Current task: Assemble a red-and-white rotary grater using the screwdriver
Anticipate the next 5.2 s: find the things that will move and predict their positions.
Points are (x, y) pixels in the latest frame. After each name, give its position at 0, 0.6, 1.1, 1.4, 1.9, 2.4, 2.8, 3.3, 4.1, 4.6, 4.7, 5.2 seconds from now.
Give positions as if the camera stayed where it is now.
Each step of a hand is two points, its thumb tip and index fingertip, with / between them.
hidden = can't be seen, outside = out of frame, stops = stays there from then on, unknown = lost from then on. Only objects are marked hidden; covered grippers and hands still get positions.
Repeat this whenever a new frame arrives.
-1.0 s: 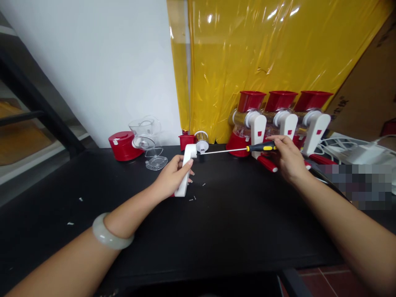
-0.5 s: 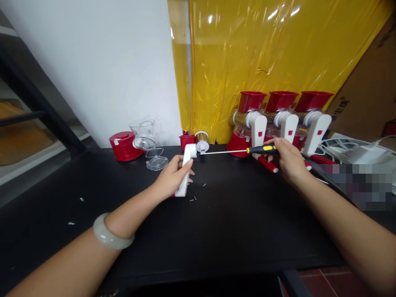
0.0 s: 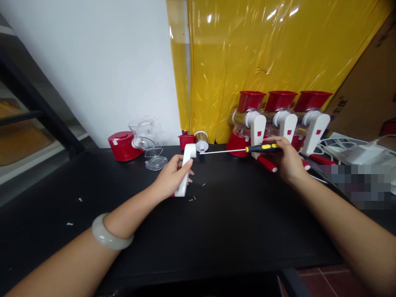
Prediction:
white crank handle with red grip: (185, 170) (185, 169) (186, 168) (185, 169) (181, 169) (177, 169) (178, 171) stops
left hand: (194, 160)/(189, 163) (195, 160)/(189, 162) (198, 163)/(190, 161) (198, 163)/(189, 159) (194, 155)/(186, 156) (197, 166)/(185, 156) (197, 167)/(188, 158) stops
right hand: (274, 139)/(268, 141) (274, 137)/(273, 137) (278, 136)/(269, 142) (278, 137)/(271, 139) (272, 140)/(268, 138) (270, 140)/(260, 146) (271, 144)/(270, 137) (272, 142)/(268, 141) (270, 140)/(273, 156) (273, 137)/(276, 159) (273, 136)/(277, 159) (281, 134)/(274, 154)

